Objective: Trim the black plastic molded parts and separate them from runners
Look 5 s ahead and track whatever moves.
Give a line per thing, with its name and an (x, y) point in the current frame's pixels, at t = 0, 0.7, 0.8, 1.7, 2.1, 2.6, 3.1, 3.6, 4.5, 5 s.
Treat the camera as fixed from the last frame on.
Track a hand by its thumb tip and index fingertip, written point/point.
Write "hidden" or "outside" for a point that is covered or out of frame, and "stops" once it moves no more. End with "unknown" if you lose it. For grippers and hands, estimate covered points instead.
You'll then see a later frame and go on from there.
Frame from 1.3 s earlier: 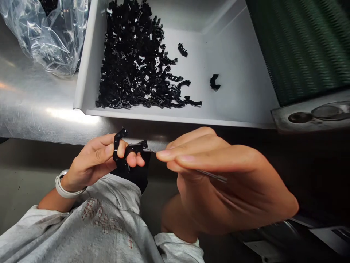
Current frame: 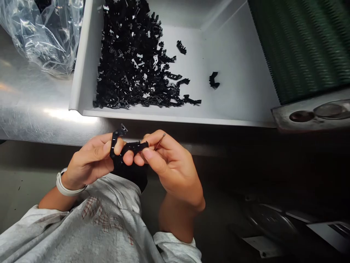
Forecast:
thin metal trimming tool: (159, 142) (164, 137) (159, 137) (159, 133) (163, 130) (156, 135) (157, 136) (151, 143) (158, 136) (159, 135)
curved black plastic part: (114, 142) (118, 143) (122, 145) (123, 143) (130, 148) (133, 149) (124, 148) (123, 157) (87, 128) (100, 136)
curved black plastic part: (128, 147) (131, 145) (134, 148) (135, 146) (140, 153) (143, 154) (135, 157) (125, 148) (103, 129) (116, 139)
curved black plastic part: (140, 146) (143, 145) (144, 146) (145, 146) (148, 154) (147, 155) (145, 157) (135, 148) (112, 127) (131, 136)
left hand: (115, 143)/(116, 154) (120, 145)/(120, 156) (123, 144)/(119, 159) (123, 142)/(127, 157) (128, 148)/(133, 166) (130, 152)/(136, 167) (123, 149)/(124, 170) (121, 159)/(125, 176) (88, 131)/(94, 140) (101, 138)/(104, 147)
right hand: (140, 147)/(144, 154) (140, 145)/(142, 139) (134, 146)/(140, 144) (138, 148)/(143, 147) (142, 139)/(141, 138) (139, 140)/(142, 148) (144, 140)/(136, 143) (127, 149)/(133, 156) (142, 135)/(134, 136) (134, 138)/(135, 147)

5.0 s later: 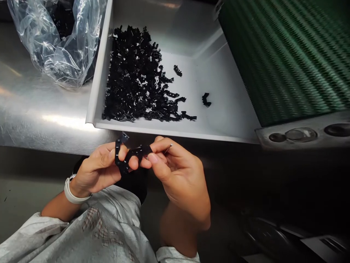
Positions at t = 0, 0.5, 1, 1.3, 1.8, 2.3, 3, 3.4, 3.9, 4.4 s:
thin metal trimming tool: (167, 150) (165, 152) (165, 151) (164, 154) (164, 154) (164, 153) (174, 154) (168, 159) (168, 155) (168, 150)
curved black plastic part: (118, 150) (121, 152) (120, 152) (121, 153) (122, 152) (128, 154) (131, 153) (142, 176) (149, 190) (137, 161)
curved black plastic part: (131, 153) (134, 156) (133, 155) (134, 155) (135, 155) (139, 157) (141, 155) (146, 166) (150, 169) (147, 161)
curved black plastic part: (143, 150) (144, 154) (145, 157) (145, 157) (145, 156) (145, 156) (147, 152) (148, 155) (154, 164) (154, 164)
left hand: (119, 152)/(120, 160) (123, 153)/(124, 163) (126, 157)/(122, 161) (125, 155)/(121, 161) (126, 154)/(125, 162) (132, 155)/(128, 165) (131, 158)/(139, 167) (137, 180)/(152, 182) (145, 204)/(150, 202) (139, 170)/(151, 173)
right hand: (145, 151)/(145, 160) (146, 151)/(147, 162) (150, 148)/(148, 163) (142, 155)/(147, 163) (148, 151)/(145, 158) (142, 155)/(144, 159) (158, 153)/(152, 152) (150, 157)/(147, 164) (157, 158)/(150, 162) (158, 150)/(152, 159)

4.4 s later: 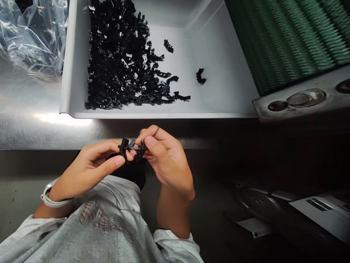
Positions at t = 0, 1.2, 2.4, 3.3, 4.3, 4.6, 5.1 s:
thin metal trimming tool: (155, 133) (158, 134) (171, 142) (167, 143) (155, 141) (151, 138) (156, 138)
curved black plastic part: (123, 149) (124, 153) (136, 161) (136, 157) (134, 150) (130, 150) (127, 157)
curved black plastic part: (134, 148) (138, 154) (143, 154) (142, 152) hidden hidden (141, 156)
curved black plastic part: (141, 150) (145, 154) (156, 150) (150, 153) (147, 143) (145, 144) (148, 156)
left hand: (126, 159)/(138, 160) (126, 159)/(131, 166) (137, 163)/(140, 175) (140, 169)/(145, 171) (140, 160)/(140, 163) (136, 159)/(132, 163) (130, 147)/(132, 168)
right hand: (144, 135)/(139, 145) (147, 129)/(145, 145) (142, 153)/(148, 150) (151, 144)/(146, 146) (137, 145)/(136, 134) (134, 142)/(129, 136) (145, 141)/(138, 146)

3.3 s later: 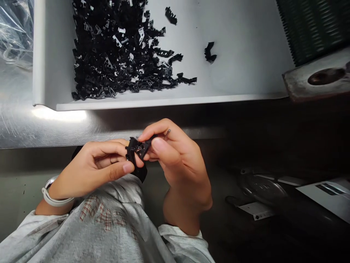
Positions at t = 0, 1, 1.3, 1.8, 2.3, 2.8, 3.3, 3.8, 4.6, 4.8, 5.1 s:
thin metal trimming tool: (166, 134) (152, 133) (148, 129) (153, 129) (160, 129) (156, 126) (160, 126) (165, 126) (149, 133) (154, 125) (173, 131)
curved black plastic part: (131, 152) (128, 144) (124, 144) (120, 153) (125, 152) (126, 147) (113, 125) (113, 147) (113, 153) (111, 151) (112, 145)
curved black plastic part: (137, 147) hidden hidden (136, 151) (135, 146) (139, 143) (146, 151) (140, 153) (128, 158) (127, 152) (126, 142)
curved black plastic part: (145, 148) (143, 135) (141, 136) (145, 151) (148, 151) (149, 140) (156, 146) (158, 133) (146, 138) (148, 131) (142, 144)
left hand: (135, 167)/(141, 168) (135, 156)/(136, 159) (131, 155)/(126, 159) (122, 141)/(127, 165) (127, 136)/(130, 161) (137, 133)/(131, 154) (127, 129)/(126, 140) (117, 127)/(135, 129) (113, 132)/(147, 139) (111, 128)/(146, 135) (106, 123)/(139, 125)
right hand: (147, 137)/(142, 140) (131, 139)/(130, 126) (129, 135)/(124, 129) (140, 133)/(134, 140) (143, 130)/(137, 128) (138, 130)/(139, 131) (149, 129)/(155, 134) (147, 134)/(146, 140) (137, 140)/(131, 146) (139, 138)/(133, 134) (130, 155)/(143, 133)

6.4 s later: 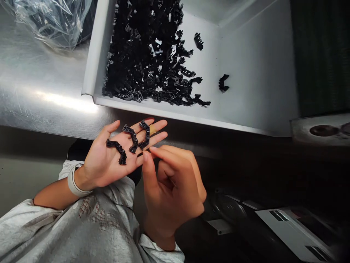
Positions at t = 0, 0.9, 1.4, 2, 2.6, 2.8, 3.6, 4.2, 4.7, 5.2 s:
thin metal trimming tool: hidden hidden (136, 202) (133, 205) (129, 202) (132, 201) (141, 197) (138, 191) (150, 189) (163, 187)
curved black plastic part: (133, 138) (137, 145) (136, 145) (136, 146) (137, 147) (135, 147) (137, 145) (137, 145) (137, 147) (138, 153)
curved black plastic part: (147, 135) (148, 140) (147, 142) (146, 142) (147, 142) (145, 142) (147, 143) (147, 144) (147, 143) (147, 141)
curved black plastic part: (119, 149) (119, 153) (118, 153) (117, 152) (117, 150) (116, 151) (122, 152) (122, 153) (123, 154) (124, 156)
left hand: (125, 119)/(150, 114) (130, 124)/(155, 118) (133, 131)/(156, 118) (130, 136)/(155, 116) (131, 136)/(159, 123) (126, 130)/(157, 121) (130, 143)/(158, 122) (131, 145)/(158, 126) (130, 141)/(157, 123) (136, 136)/(157, 124)
right hand: (143, 156)/(145, 150) (140, 162)/(138, 158) (117, 171)/(122, 164) (115, 170)/(119, 160) (116, 165)/(121, 157) (116, 165)/(121, 157) (121, 164)/(125, 158) (117, 164)/(124, 152) (137, 165)/(135, 156) (144, 153)/(141, 147)

